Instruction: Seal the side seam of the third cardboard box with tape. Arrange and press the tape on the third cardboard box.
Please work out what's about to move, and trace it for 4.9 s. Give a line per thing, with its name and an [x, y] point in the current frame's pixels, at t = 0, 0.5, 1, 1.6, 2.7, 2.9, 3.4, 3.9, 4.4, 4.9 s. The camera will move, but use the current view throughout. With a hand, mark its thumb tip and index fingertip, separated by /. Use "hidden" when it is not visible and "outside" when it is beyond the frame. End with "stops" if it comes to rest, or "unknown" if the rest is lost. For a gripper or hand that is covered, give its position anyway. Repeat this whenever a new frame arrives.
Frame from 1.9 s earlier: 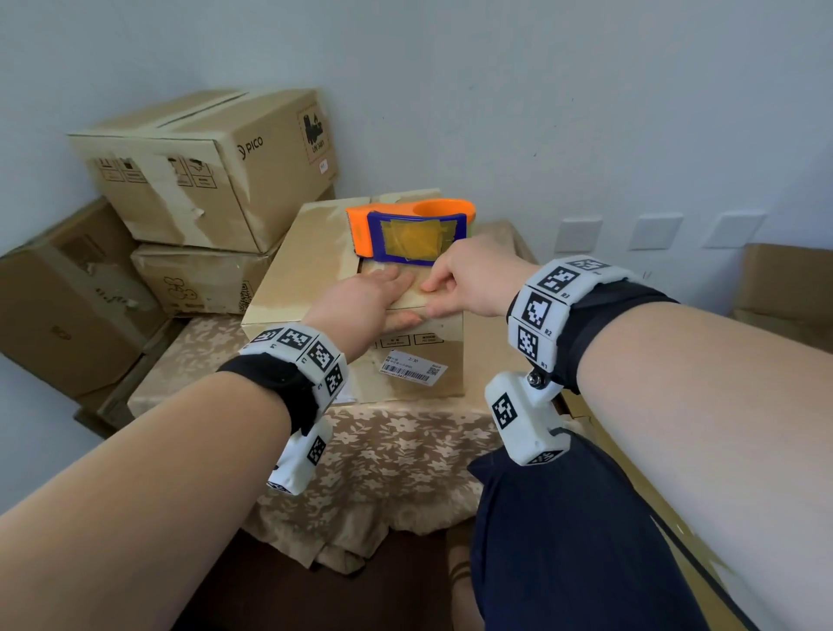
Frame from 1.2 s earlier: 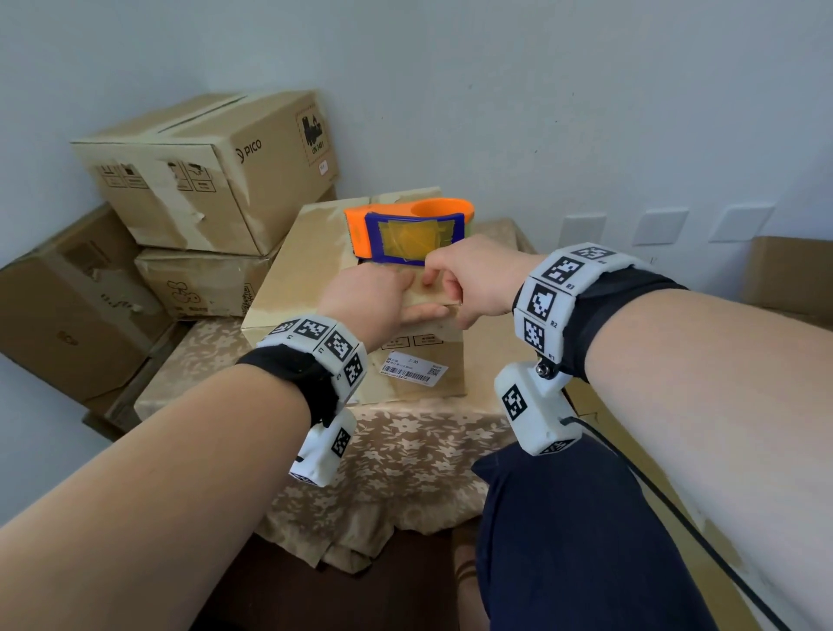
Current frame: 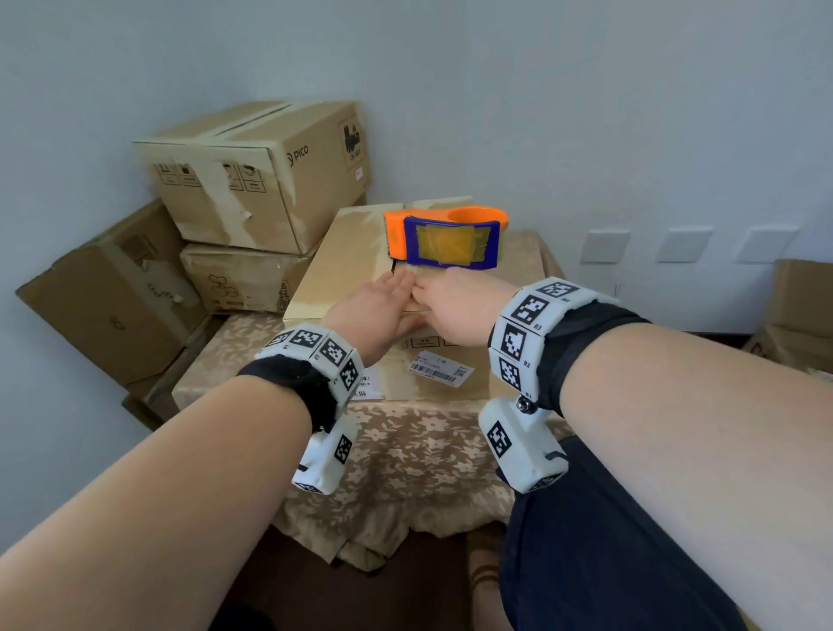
brown PICO cardboard box: [388, 297] [388, 297] [388, 297] [396, 303] [439, 295] [435, 293] [444, 291] [443, 278] [416, 285] [412, 292]
left hand: [423, 314]/[412, 272] [385, 312]/[381, 275] [329, 318]/[320, 292] [353, 303]/[342, 283] [392, 293]/[393, 272] [412, 296]/[403, 276] [441, 323]/[418, 273] [337, 290]/[354, 260] [352, 301]/[320, 286] [431, 291]/[392, 306]
right hand: [428, 306]/[424, 301] [439, 310]/[422, 291] [463, 322]/[444, 298] [448, 320]/[425, 304] [447, 337]/[463, 335] [432, 350]/[413, 325] [519, 311]/[517, 313] [549, 280]/[538, 258] [522, 284]/[514, 285] [479, 309]/[464, 303]

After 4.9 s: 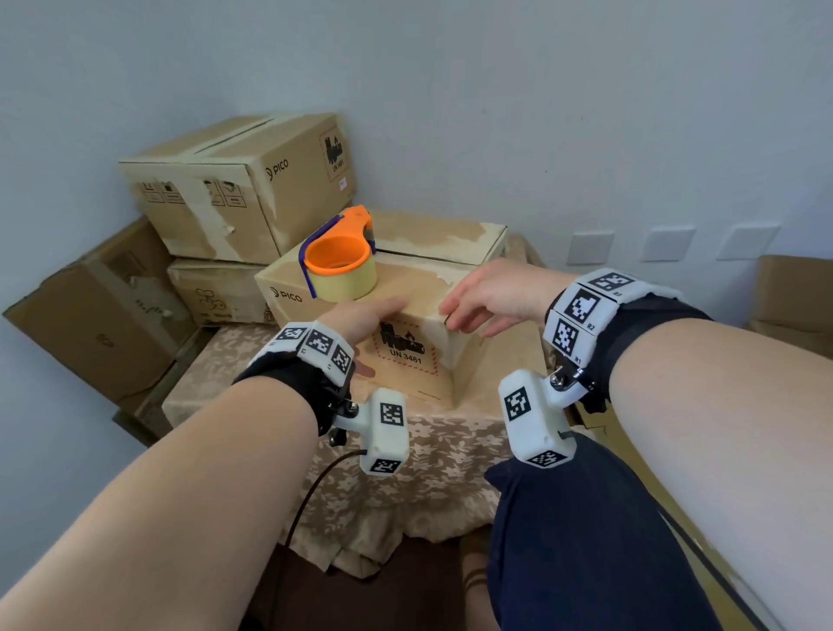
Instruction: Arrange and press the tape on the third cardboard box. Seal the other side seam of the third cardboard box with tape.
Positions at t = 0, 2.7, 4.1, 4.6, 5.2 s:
brown PICO cardboard box: [391, 302] [418, 316] [412, 332] stops
orange and blue tape dispenser: [340, 256] [405, 229] [393, 250] [365, 255] [397, 276]
left hand: [409, 300]/[373, 316] [361, 231]/[366, 242] [307, 210]/[322, 218] [280, 244]/[277, 247] [245, 274]/[246, 280]
right hand: [453, 318]/[439, 312] [468, 308]/[493, 303] [396, 195]/[417, 247] [357, 200]/[396, 245] [374, 226]/[434, 252]

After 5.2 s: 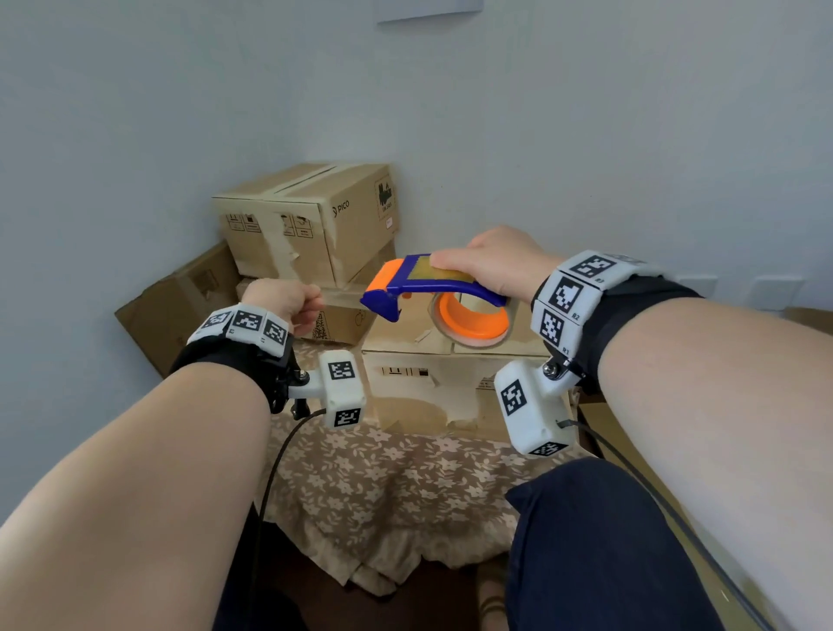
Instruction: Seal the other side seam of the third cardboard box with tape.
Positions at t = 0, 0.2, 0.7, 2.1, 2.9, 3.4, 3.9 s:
orange and blue tape dispenser: [446, 297] [455, 307] [469, 331] [428, 339] [414, 343] [518, 289] [518, 289]
left hand: [316, 291]/[318, 296] [322, 307]/[326, 312] [344, 327]/[344, 343] [345, 353]/[346, 365] [363, 366]/[374, 370] [402, 378]/[408, 384] [416, 383]/[418, 393]
right hand: [430, 257]/[478, 280] [438, 270]/[484, 287] [441, 299]/[483, 311] [385, 332]/[419, 323] [417, 364]/[393, 327] [433, 343]/[421, 338] [465, 345]/[403, 337]

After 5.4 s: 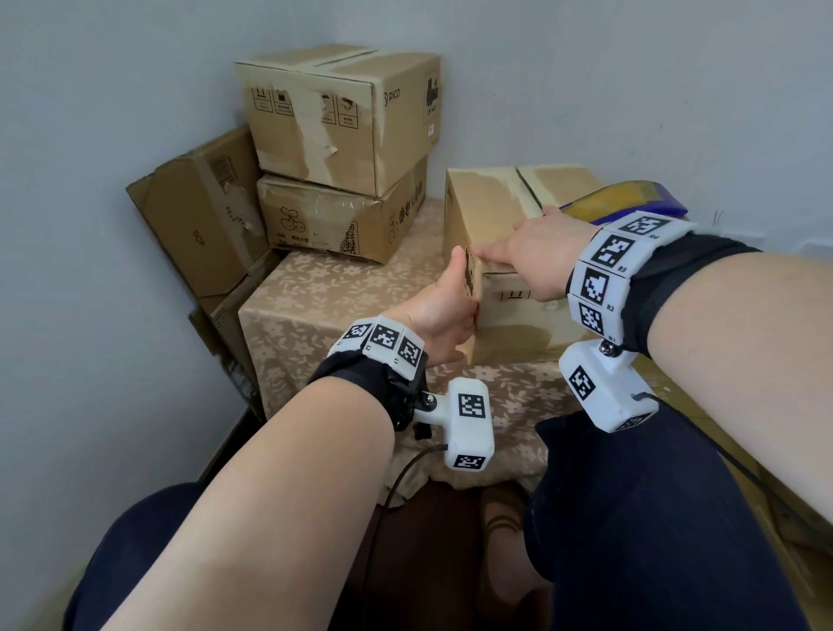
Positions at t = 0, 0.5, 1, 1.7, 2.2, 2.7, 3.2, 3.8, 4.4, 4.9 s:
brown PICO cardboard box: [531, 264] [531, 264] [541, 256] [504, 253] [544, 242] [564, 241] [568, 248] [556, 248] [539, 237] [523, 233]
orange and blue tape dispenser: [625, 204] [583, 235] [546, 230] [492, 208] [487, 205] [475, 205] [477, 205] [458, 202] [448, 199] [439, 197]
left hand: [465, 250]/[488, 306] [507, 303]/[498, 251] [433, 268]/[459, 256] [387, 246]/[397, 227] [450, 241]/[442, 246] [455, 209]/[446, 201] [459, 212]/[456, 202] [439, 175]/[442, 188] unknown
right hand: [518, 275]/[488, 253] [570, 272]/[521, 193] [549, 239]/[529, 162] [507, 229]/[515, 231] [470, 223]/[481, 234] [497, 256]/[487, 235] [520, 286]/[500, 239] [493, 277]/[483, 237] [460, 267]/[445, 233] [458, 267]/[469, 252]

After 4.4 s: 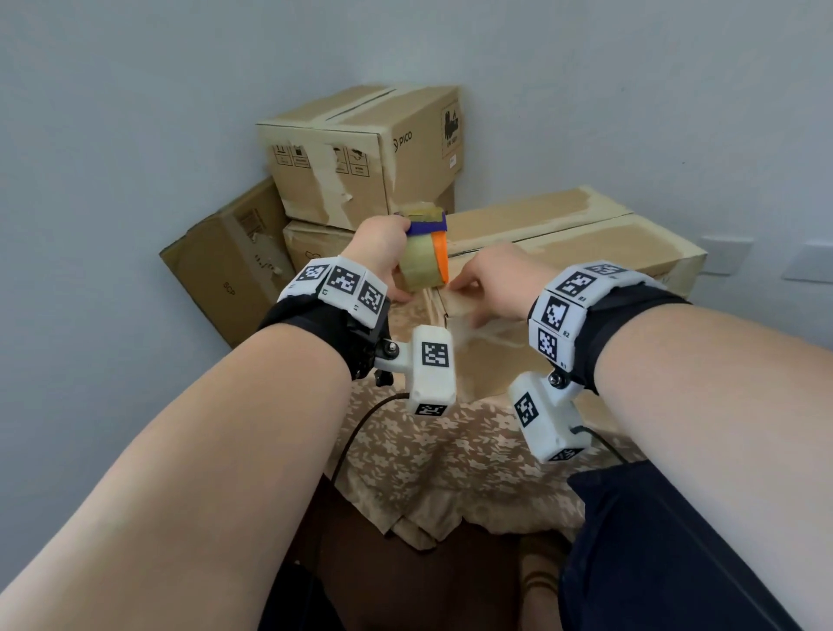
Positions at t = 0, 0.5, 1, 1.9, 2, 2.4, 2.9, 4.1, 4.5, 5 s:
brown PICO cardboard box: [553, 286] [534, 283] [534, 283] [520, 330] [518, 331] [514, 321] [473, 302] stops
orange and blue tape dispenser: [443, 256] [432, 257] [450, 266] [572, 309] [572, 310] [591, 320] [609, 317] [504, 317] [520, 317] [563, 333]
right hand: [468, 319]/[455, 281] [467, 319]/[479, 301] [474, 235]/[458, 268] [554, 260]/[577, 282] [554, 264]/[573, 282] [579, 273]/[603, 292] [587, 269]/[597, 297] [474, 271]/[509, 287] [500, 274]/[529, 300] [533, 291]/[590, 311]

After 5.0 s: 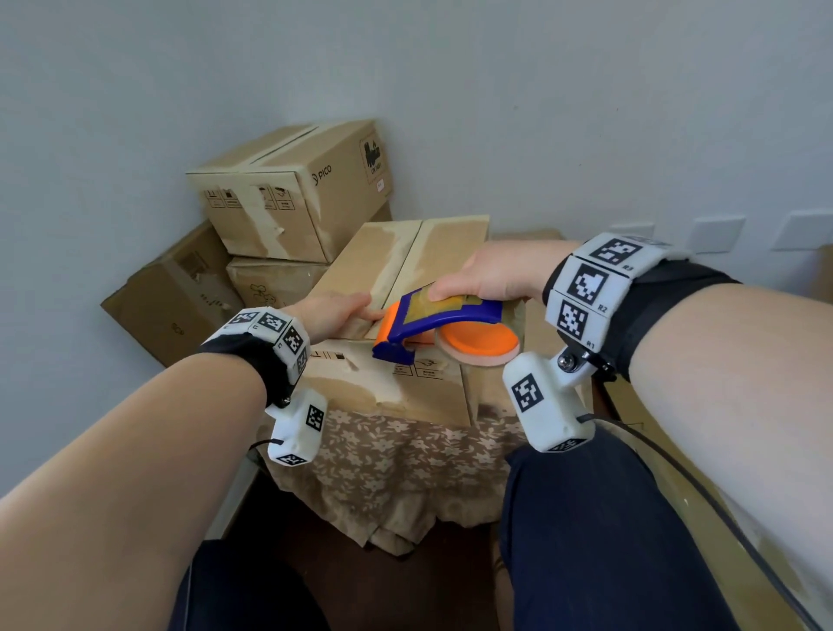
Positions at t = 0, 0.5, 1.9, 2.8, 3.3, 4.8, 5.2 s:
orange and blue tape dispenser: [450, 325] [448, 325] [502, 327] [509, 324] [534, 342] [526, 358] [518, 356]
left hand: [378, 295]/[372, 318] [404, 301]/[399, 306] [403, 314]/[403, 288] [425, 306]/[420, 278] [426, 304]/[419, 278] [449, 328]/[438, 271] [441, 335]/[440, 269]
right hand: [422, 294]/[468, 304] [419, 290]/[466, 298] [479, 293]/[518, 320] [498, 295]/[520, 320] [516, 315]/[557, 337] [507, 323]/[544, 347] [501, 314]/[528, 342]

